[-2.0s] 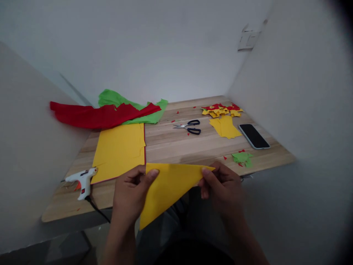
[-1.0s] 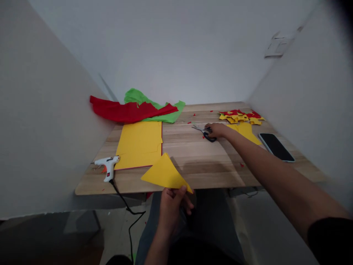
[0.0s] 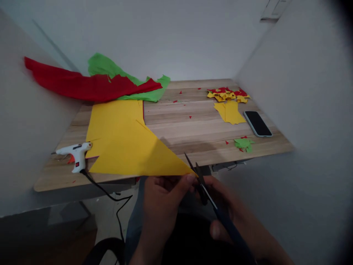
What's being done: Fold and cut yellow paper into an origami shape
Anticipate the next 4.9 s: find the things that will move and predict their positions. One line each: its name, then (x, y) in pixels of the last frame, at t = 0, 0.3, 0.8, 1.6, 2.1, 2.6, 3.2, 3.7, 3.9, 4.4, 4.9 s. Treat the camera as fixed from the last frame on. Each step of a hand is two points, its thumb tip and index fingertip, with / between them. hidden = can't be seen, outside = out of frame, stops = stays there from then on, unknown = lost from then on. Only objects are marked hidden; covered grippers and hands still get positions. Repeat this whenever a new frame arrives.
folded yellow paper: (138, 153) (151, 154) (152, 158) (155, 162) (154, 160) (152, 160) (150, 161) (149, 161) (148, 161) (150, 163) (145, 164)
scissors with dark blue handles: (212, 202) (216, 207) (213, 212) (217, 215) (220, 217) (220, 223) (215, 220) (215, 220) (215, 221) (220, 200) (223, 197)
left hand: (195, 175)/(190, 179) (196, 177)/(188, 177) (194, 177)/(189, 179) (198, 181)/(191, 182) (196, 182)/(190, 183) (194, 183)/(187, 183) (191, 182)/(185, 183) (189, 183)/(183, 183) (189, 184)/(182, 184) (195, 190)/(188, 192) (194, 189)/(187, 192)
right hand: (207, 239)/(198, 180) (208, 242)/(195, 183) (210, 244)/(194, 187) (213, 249)/(196, 190) (214, 248)/(196, 196) (216, 253)/(195, 198) (211, 245)/(195, 200) (209, 245)/(196, 200) (208, 249)/(196, 200) (207, 214)/(203, 186) (195, 193)/(201, 173)

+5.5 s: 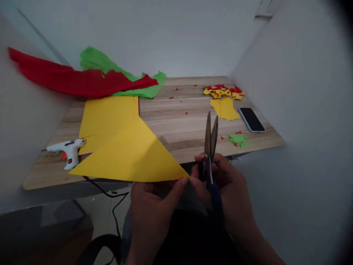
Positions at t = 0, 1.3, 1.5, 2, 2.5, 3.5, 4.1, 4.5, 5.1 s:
folded yellow paper: (133, 157) (141, 151) (140, 151) (141, 153) (140, 153) (146, 156) (140, 154) (144, 155) (145, 160)
scissors with dark blue handles: (211, 175) (203, 204) (203, 204) (204, 205) (204, 205) (212, 174) (205, 188) (199, 208) (197, 207)
left hand: (185, 177)/(176, 175) (179, 171)/(169, 164) (179, 171)/(169, 163) (179, 172)/(170, 166) (179, 173)/(169, 166) (187, 175)/(188, 172) (176, 172)/(173, 176) (172, 172)/(169, 177) (170, 171)/(167, 171)
right hand: (189, 181)/(194, 160) (194, 228)/(184, 188) (194, 226)/(184, 189) (194, 230)/(187, 212) (192, 226)/(187, 211) (186, 181)/(195, 163) (187, 201)/(190, 173) (189, 234)/(182, 192) (185, 234)/(176, 196)

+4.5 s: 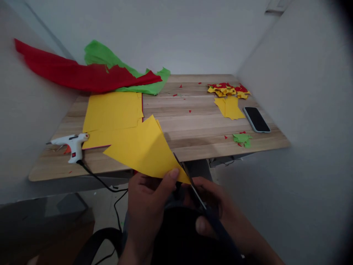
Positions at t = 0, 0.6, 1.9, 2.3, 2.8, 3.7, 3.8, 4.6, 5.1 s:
folded yellow paper: (148, 150) (149, 155) (145, 157) (141, 154) stops
scissors with dark blue handles: (203, 205) (200, 205) (210, 172) (201, 190) (197, 205) (195, 207) stops
left hand: (176, 168)/(173, 173) (174, 167)/(171, 167) (182, 170)/(177, 169) (174, 167)/(170, 173) (173, 165)/(171, 173) (173, 165)/(171, 172) (173, 165)/(171, 173) (169, 165)/(169, 173) (169, 165)/(170, 171)
right hand: (192, 231)/(186, 189) (189, 231)/(180, 193) (181, 186)/(190, 164) (184, 205)/(188, 173) (187, 230)/(178, 186) (180, 232)/(176, 201) (178, 234)/(175, 203) (182, 231)/(177, 195) (179, 233)/(175, 198)

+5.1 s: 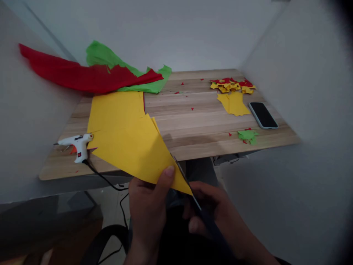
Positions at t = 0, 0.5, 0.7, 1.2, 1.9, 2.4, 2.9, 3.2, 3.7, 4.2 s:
folded yellow paper: (143, 154) (140, 155) (138, 155) (134, 155) (132, 162) (133, 160) (144, 156) (146, 158) (145, 158) (143, 159)
scissors with dark blue handles: (198, 206) (204, 203) (202, 213) (216, 178) (209, 200) (206, 203) (208, 206) (207, 206) (204, 205) (213, 163)
left hand: (172, 164)/(172, 170) (168, 163)/(164, 166) (165, 163)/(161, 163) (173, 164)/(171, 171) (173, 167)/(180, 183) (176, 171)/(184, 188) (179, 173)/(186, 184) (179, 174)/(185, 183) (178, 175)/(185, 188) (187, 175)/(186, 186)
right hand: (183, 233)/(178, 197) (193, 228)/(186, 192) (190, 240)/(184, 207) (188, 187)/(198, 169) (199, 223)/(191, 185) (198, 230)/(187, 189) (201, 231)/(186, 193) (198, 232)/(184, 193) (192, 228)/(183, 196) (190, 173)/(195, 157)

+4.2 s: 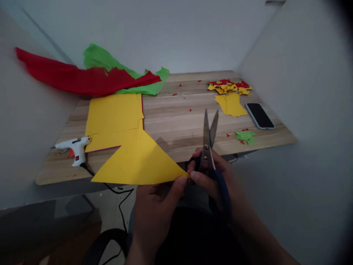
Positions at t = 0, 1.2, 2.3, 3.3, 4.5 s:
folded yellow paper: (142, 162) (151, 147) (164, 136) (177, 149) (177, 132)
scissors with dark blue handles: (211, 165) (210, 125) (211, 119) stops
left hand: (186, 177)/(185, 188) (176, 164)/(174, 175) (169, 137)/(150, 125) (168, 133)/(166, 125) (165, 139)/(168, 134)
right hand: (189, 175)/(194, 159) (209, 128)/(211, 118) (169, 152)/(185, 159) (181, 137)/(187, 145) (191, 130)/(191, 122)

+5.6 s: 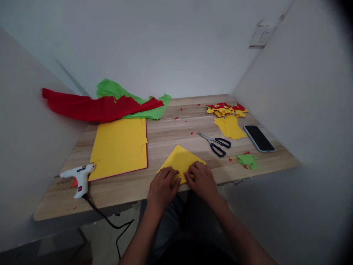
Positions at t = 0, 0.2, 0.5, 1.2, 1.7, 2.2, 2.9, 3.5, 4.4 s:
folded yellow paper: (180, 163) (180, 164) (180, 164) (173, 142) (174, 143) (175, 142) stops
left hand: (178, 178)/(180, 174) (179, 179)/(181, 177) (177, 177)/(180, 176) (173, 154)/(177, 149) (172, 155)/(175, 151) (173, 153)/(176, 149) (176, 149)/(176, 151) (178, 147)/(176, 145) (178, 150)/(180, 141)
right hand: (186, 172)/(189, 175) (187, 172)/(189, 176) (187, 171)/(189, 174) (179, 148)/(182, 151) (179, 146)/(183, 150) (180, 145)/(183, 149) (183, 146)/(186, 149) stops

